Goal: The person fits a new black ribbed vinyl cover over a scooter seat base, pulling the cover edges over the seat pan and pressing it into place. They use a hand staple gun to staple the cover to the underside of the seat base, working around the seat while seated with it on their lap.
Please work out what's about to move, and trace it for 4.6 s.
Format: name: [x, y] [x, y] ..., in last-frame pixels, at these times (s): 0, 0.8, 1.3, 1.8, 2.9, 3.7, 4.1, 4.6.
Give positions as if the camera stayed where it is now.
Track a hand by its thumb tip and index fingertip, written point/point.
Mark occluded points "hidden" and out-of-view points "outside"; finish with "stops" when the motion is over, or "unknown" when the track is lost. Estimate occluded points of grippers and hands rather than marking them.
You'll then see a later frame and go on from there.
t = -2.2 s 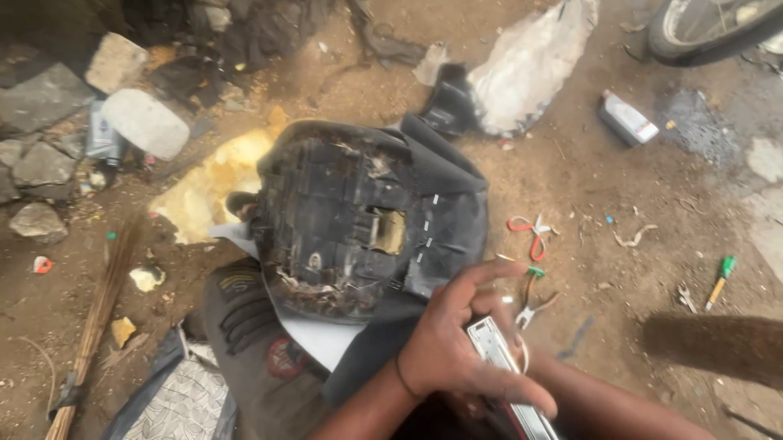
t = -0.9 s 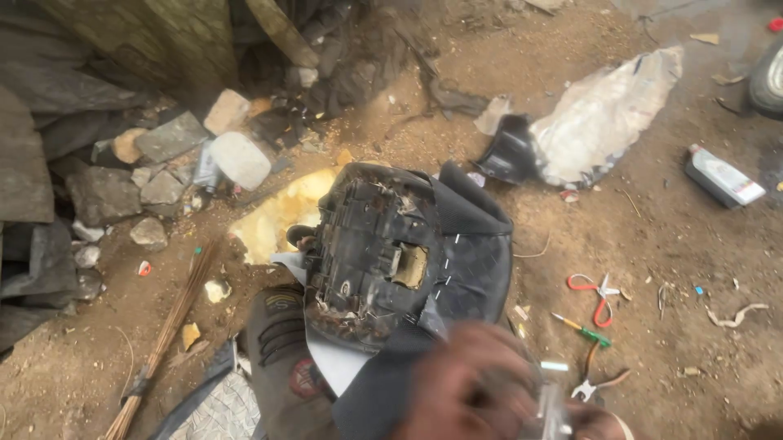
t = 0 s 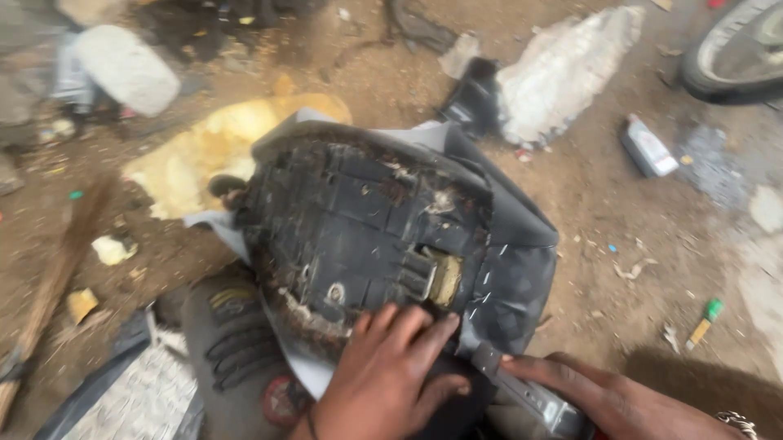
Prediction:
scooter seat with black vinyl cover: [385, 251] [342, 228] [366, 261] [406, 263] [438, 243] [376, 256] [354, 263] [368, 247]
silver staple gun: [532, 397] [473, 356] [507, 382] [536, 423] [564, 436] [564, 391] [554, 355] [581, 360]
left hand: [451, 366]/[443, 332] [490, 396]/[437, 332] [492, 417]/[447, 327] [498, 408]/[465, 332] [340, 357]/[403, 303] [428, 430]/[453, 382] [495, 402]/[465, 354] [538, 286]/[494, 277]
right hand: outside/[518, 362] [494, 408]/[466, 316] [518, 436]/[489, 334] outside/[513, 401] outside/[561, 430] outside/[580, 365] [585, 419]/[567, 332] [611, 426]/[591, 339]

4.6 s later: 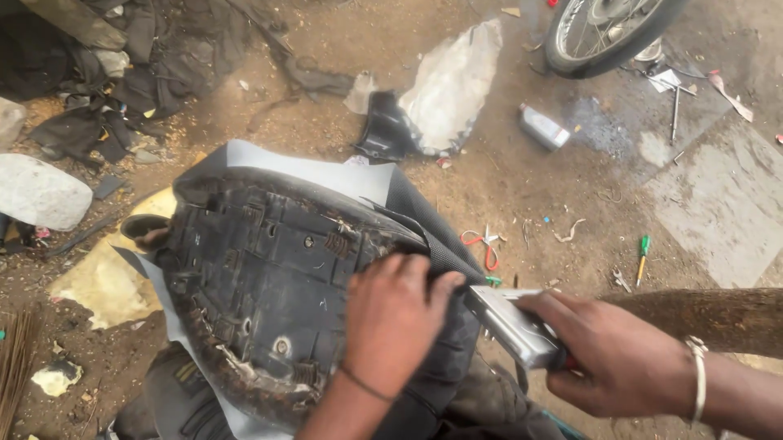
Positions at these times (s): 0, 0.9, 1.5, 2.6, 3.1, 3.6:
scooter seat with black vinyl cover: [306, 287] [295, 270] [325, 298] [344, 321] [407, 295] [409, 331]
silver staple gun: [520, 328] [460, 270] [542, 301] [496, 293] [500, 365] [526, 407]
left hand: [457, 275]/[423, 279] [457, 268]/[408, 252] [428, 249]/[404, 249] [418, 261]/[411, 259] [452, 308]/[411, 253] outside
right hand: [558, 376]/[524, 307] [501, 290]/[490, 274] [564, 343]/[535, 292] [518, 337]/[512, 289] [535, 365]/[512, 353] outside

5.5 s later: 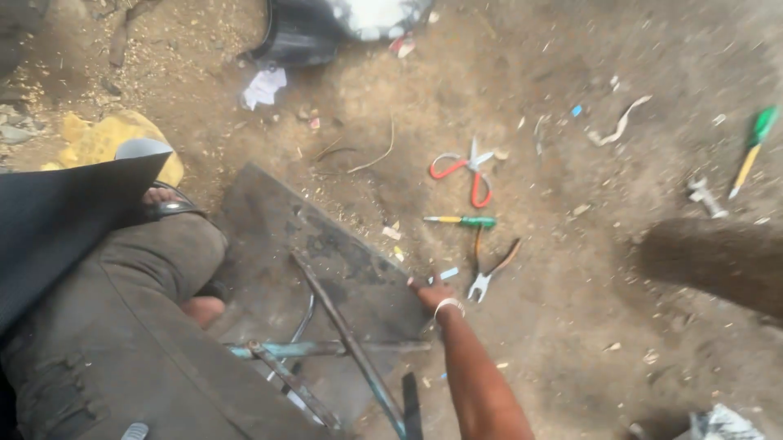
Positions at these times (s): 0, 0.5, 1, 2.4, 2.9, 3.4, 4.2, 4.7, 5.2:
strip of staples: [449, 274] [442, 270] [483, 175] hidden hidden hidden hidden hidden hidden
right hand: [409, 284]/[437, 268] [424, 267]/[438, 270] [463, 351]/[449, 335] unknown

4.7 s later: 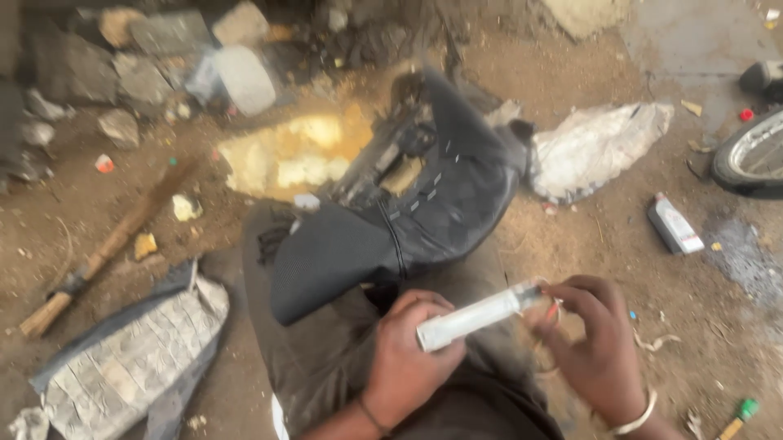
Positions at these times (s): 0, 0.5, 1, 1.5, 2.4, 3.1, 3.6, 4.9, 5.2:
scooter seat with black vinyl cover: [404, 202] [404, 202] [353, 99] [337, 87] [352, 166] [360, 96] [312, 124] outside outside
silver staple gun: [477, 318] [496, 326] [473, 333] [478, 332] hidden hidden hidden hidden hidden
left hand: [464, 341]/[452, 323] [497, 308]/[463, 268] [362, 98]/[351, 23] [357, 36]/outside [242, 213]/[238, 180] [264, 86]/[264, 62] [225, 154]/[220, 134] outside outside
right hand: [531, 328]/[540, 305] [511, 358]/[508, 300] [482, 356]/[459, 318] [455, 335]/[451, 336] [502, 177]/[467, 178] [440, 71]/[440, 50] [381, 49]/[372, 36] outside outside

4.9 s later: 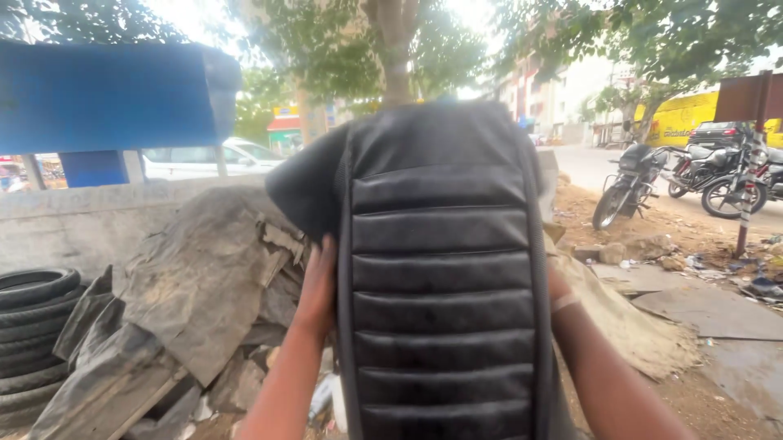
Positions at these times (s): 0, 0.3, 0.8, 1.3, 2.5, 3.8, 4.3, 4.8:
scooter seat with black vinyl cover: [434, 275] [416, 268] [417, 294] [436, 323] [438, 301] [404, 299] [352, 412] outside
left hand: [327, 233]/[348, 230] [327, 284]/[339, 279] [303, 282]/[317, 275] [312, 279]/[336, 285] [337, 245]/[347, 269] [310, 255]/[327, 266] outside outside
right hand: [508, 239]/[497, 233] [523, 244]/[509, 246] [511, 249]/[494, 253] [524, 244]/[513, 246] [497, 260]/[487, 260] [475, 248]/[474, 249] [456, 338]/[444, 332] outside

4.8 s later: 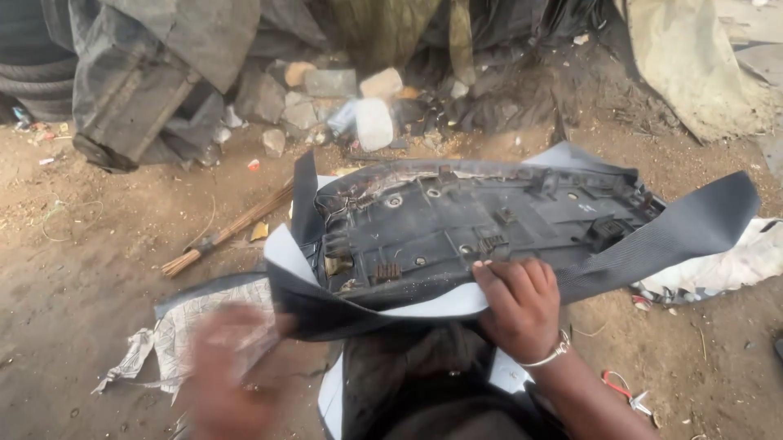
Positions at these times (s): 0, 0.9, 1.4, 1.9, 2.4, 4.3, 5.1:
scooter seat with black vinyl cover: [483, 238] [486, 237] [431, 261] [415, 282] [434, 261] [429, 299] [441, 289]
silver staple gun: [508, 373] [508, 373] [508, 373] [508, 373] [508, 373] [549, 376] [569, 418]
left hand: [305, 350]/[283, 317] [404, 196]/[401, 190] [456, 377]/[429, 390] [435, 387]/[412, 408] [455, 345]/[433, 363] outside [506, 428]/[488, 423]
right hand: [492, 295]/[478, 265] [451, 187]/[460, 190] [484, 365]/[470, 345] [462, 360]/[462, 348] [467, 354]/[459, 332] [557, 418]/[560, 418] outside/[572, 425]

